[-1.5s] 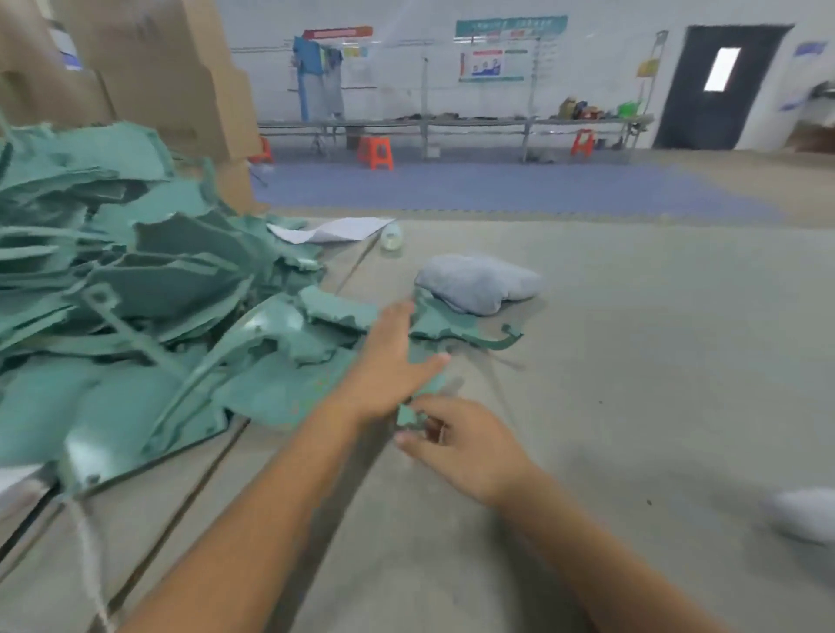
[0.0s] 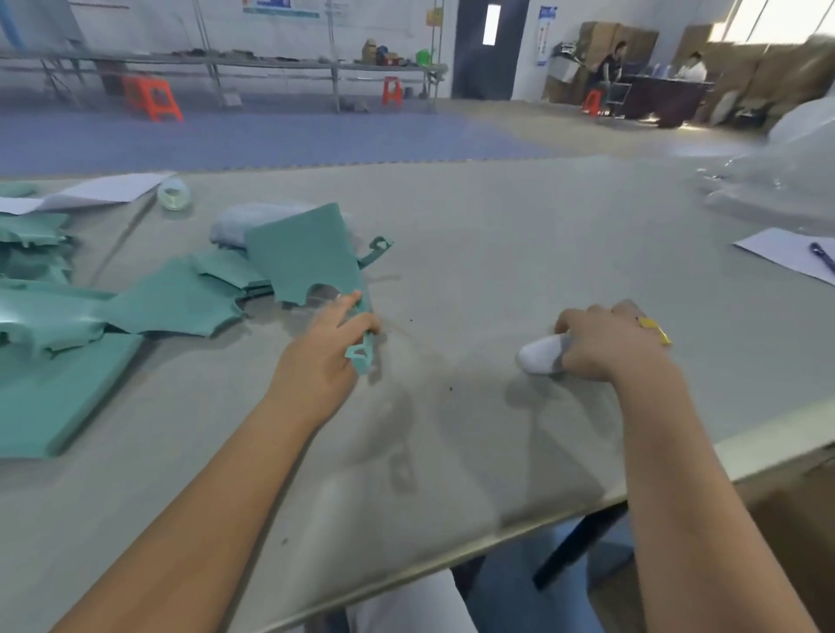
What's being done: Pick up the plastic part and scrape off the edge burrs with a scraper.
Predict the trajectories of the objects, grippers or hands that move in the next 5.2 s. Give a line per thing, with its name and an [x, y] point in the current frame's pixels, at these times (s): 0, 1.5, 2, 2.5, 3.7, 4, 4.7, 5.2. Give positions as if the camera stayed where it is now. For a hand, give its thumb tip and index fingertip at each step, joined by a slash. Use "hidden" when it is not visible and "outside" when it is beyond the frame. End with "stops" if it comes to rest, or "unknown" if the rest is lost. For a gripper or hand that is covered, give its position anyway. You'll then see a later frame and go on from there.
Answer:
green plastic part with curved arm: [316, 265] [260, 269] [217, 267] [218, 266] [218, 280] [206, 279] [207, 279] [222, 277]
yellow-handled scraper knife: [655, 332] [573, 302] [362, 216] [329, 252] [272, 295] [261, 316] [245, 325] [263, 318]
small white cloth: [551, 354] [718, 281] hidden hidden hidden hidden hidden hidden
left hand: [350, 356]/[376, 332] [286, 355]/[312, 339] [212, 329]/[231, 315] [249, 337]/[235, 305] [245, 305]/[247, 335] [226, 303]/[237, 338] [235, 314]/[242, 342] [244, 312]/[241, 338]
right hand: [565, 353]/[556, 330] [581, 316]/[591, 308] [375, 216]/[365, 212] [331, 263]/[318, 258] [288, 293]/[278, 317] [270, 307]/[277, 330] [260, 316]/[267, 341] [271, 303]/[276, 326]

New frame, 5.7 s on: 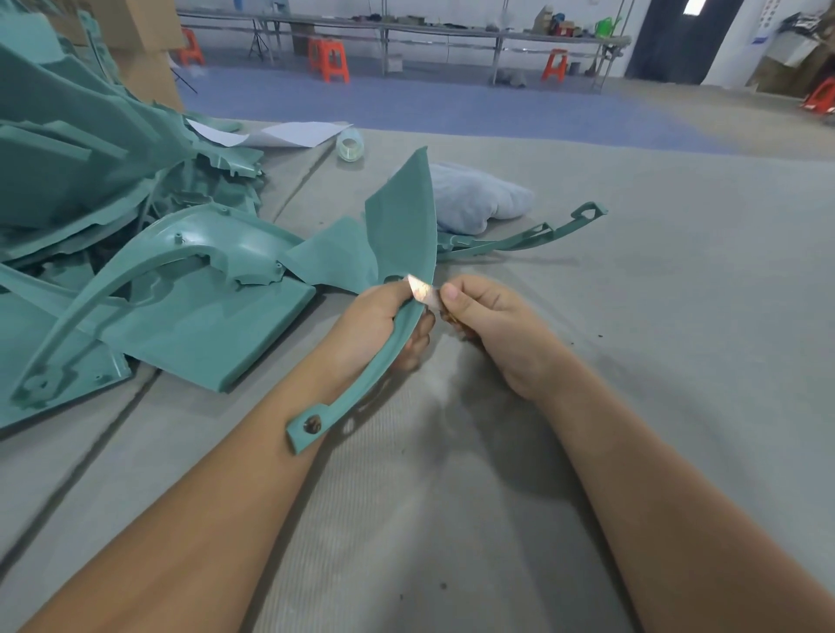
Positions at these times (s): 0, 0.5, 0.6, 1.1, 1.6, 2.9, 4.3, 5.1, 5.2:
green plastic part with curved arm: [406, 241] [421, 245] [419, 246] [414, 243] [421, 251] [439, 250] [434, 250] [443, 258] [443, 256]
yellow-handled scraper knife: [440, 301] [454, 302] [452, 308] [446, 301] [462, 276] [542, 260] [474, 286] [491, 245] [492, 243]
left hand: [418, 284]/[419, 314] [425, 292]/[421, 321] [428, 291]/[424, 320] [424, 284]/[417, 319] [429, 294]/[418, 322] [445, 302]/[455, 339] [444, 292]/[444, 338] [455, 304]/[448, 348] [455, 304]/[444, 349]
right hand: [440, 285]/[445, 316] [453, 285]/[457, 316] [450, 289]/[456, 320] [447, 284]/[451, 313] [463, 263]/[462, 286] [549, 235]/[526, 263] [480, 240]/[447, 272] [499, 214]/[457, 218] [499, 206]/[462, 215]

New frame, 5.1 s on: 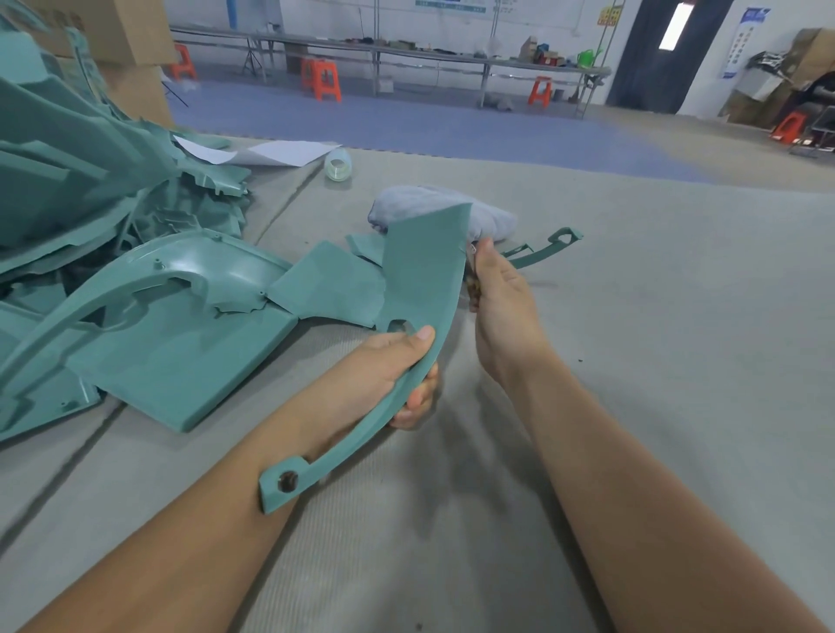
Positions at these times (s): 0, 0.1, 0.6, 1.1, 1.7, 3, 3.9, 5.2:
green plastic part with curved arm: [424, 285] [424, 283] [427, 278] [471, 298] [490, 328] [485, 250] [444, 251] [428, 265]
yellow-handled scraper knife: [472, 271] [473, 269] [543, 280] [574, 279] [576, 277] [557, 231] [463, 288] [445, 282]
left hand: [436, 330]/[428, 375] [436, 330]/[424, 375] [438, 328]/[438, 368] [441, 365]/[448, 388] [429, 354]/[402, 298] [462, 262]/[447, 289] [412, 291]/[406, 301] [411, 295]/[426, 328]
right hand: [481, 242]/[440, 244] [480, 233]/[444, 241] [570, 247]/[528, 283] [563, 266]/[531, 271] [535, 263]/[522, 270] [564, 210]/[533, 250] [468, 261]/[471, 317] [454, 265]/[447, 305]

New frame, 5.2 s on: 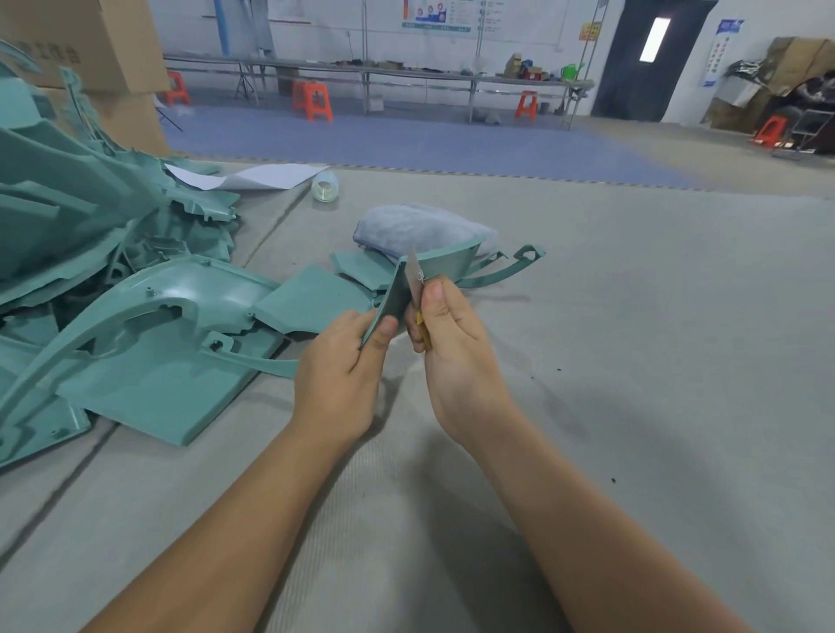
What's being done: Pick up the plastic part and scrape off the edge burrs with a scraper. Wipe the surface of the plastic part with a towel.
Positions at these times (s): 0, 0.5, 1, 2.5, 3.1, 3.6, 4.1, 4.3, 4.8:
green plastic part with curved arm: [402, 285] [397, 286] [404, 285] [441, 297] [441, 324] [496, 323] [415, 257] [382, 243] [362, 243]
yellow-handled scraper knife: [419, 300] [416, 299] [419, 290] [521, 277] [511, 295] [587, 275] [601, 330] [605, 335] [615, 349]
left hand: [387, 313]/[403, 345] [386, 306]/[405, 339] [394, 309]/[402, 338] [405, 325]/[405, 353] [389, 362]/[400, 302] [409, 357]/[384, 343] [397, 333]/[367, 361] [376, 333]/[359, 352] [365, 324]/[347, 348]
right hand: [427, 283]/[421, 322] [426, 286]/[414, 318] [439, 276]/[427, 316] [531, 273]/[507, 283] [483, 287]/[499, 289] [555, 263]/[534, 293] [594, 346]/[619, 342] [595, 308]/[637, 272] [428, 242]/[456, 222]

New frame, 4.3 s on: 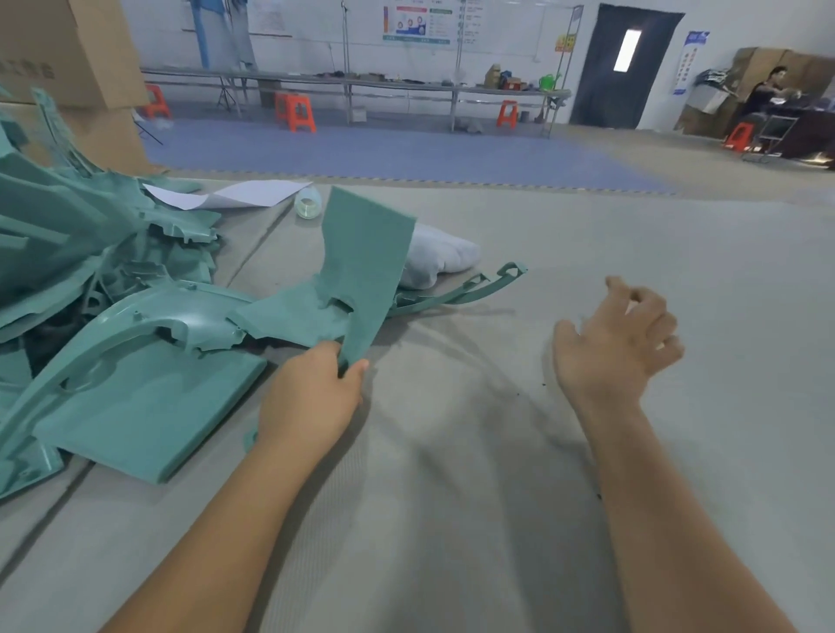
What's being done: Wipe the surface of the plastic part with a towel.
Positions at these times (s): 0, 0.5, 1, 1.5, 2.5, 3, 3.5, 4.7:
green plastic part with curved arm: [364, 265] [344, 265] [343, 262] [346, 264] [230, 72] [483, 254] [339, 254] [393, 236]
light blue towel: [433, 255] [423, 243] [427, 227] [498, 240] [447, 350] [479, 376] [500, 342] [448, 358]
green plastic part with curved arm: [290, 315] [290, 315] [290, 315] [405, 365] [360, 322] stops
green plastic part with curved arm: [410, 301] [410, 301] [400, 293] [293, 276] [340, 287] stops
left hand: [361, 355]/[344, 374] [350, 345]/[331, 371] [349, 341]/[333, 370] [356, 340]/[347, 359] [241, 163]/[246, 186] [457, 290]/[459, 338] [311, 266]/[312, 306] [435, 346]/[434, 337]
right hand: [575, 323]/[615, 287] [411, 259]/[438, 238] [440, 218]/[438, 223] [564, 148]/[555, 162] [468, 315]/[478, 311] [479, 330]/[500, 331] [552, 307]/[575, 324] [420, 334]/[417, 319]

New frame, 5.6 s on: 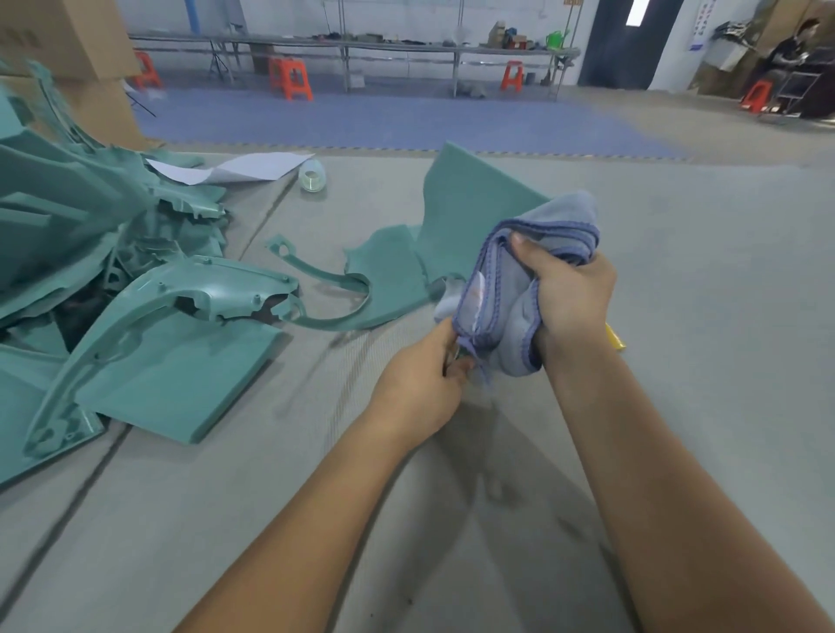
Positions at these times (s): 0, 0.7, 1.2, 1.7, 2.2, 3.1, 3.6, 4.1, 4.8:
green plastic part with curved arm: [472, 222] [445, 215] [428, 236] [417, 237] [428, 265] [414, 226] [396, 232] [459, 205] [474, 226]
light blue towel: [515, 281] [531, 276] [524, 220] [494, 235] [504, 239] [493, 310] [482, 301] [469, 291] [517, 289]
left hand: [462, 357]/[480, 324] [425, 338]/[425, 338] [406, 348]/[398, 350] [406, 359]/[398, 355] [421, 364]/[408, 365] [422, 336]/[414, 343] [413, 344]/[413, 346] [441, 337]/[435, 352] [415, 352]/[420, 343]
right hand: [512, 236]/[527, 241] [534, 232]/[533, 223] [483, 291]/[473, 243] [459, 287]/[449, 247] [481, 302]/[464, 250] [544, 303]/[560, 316] unknown

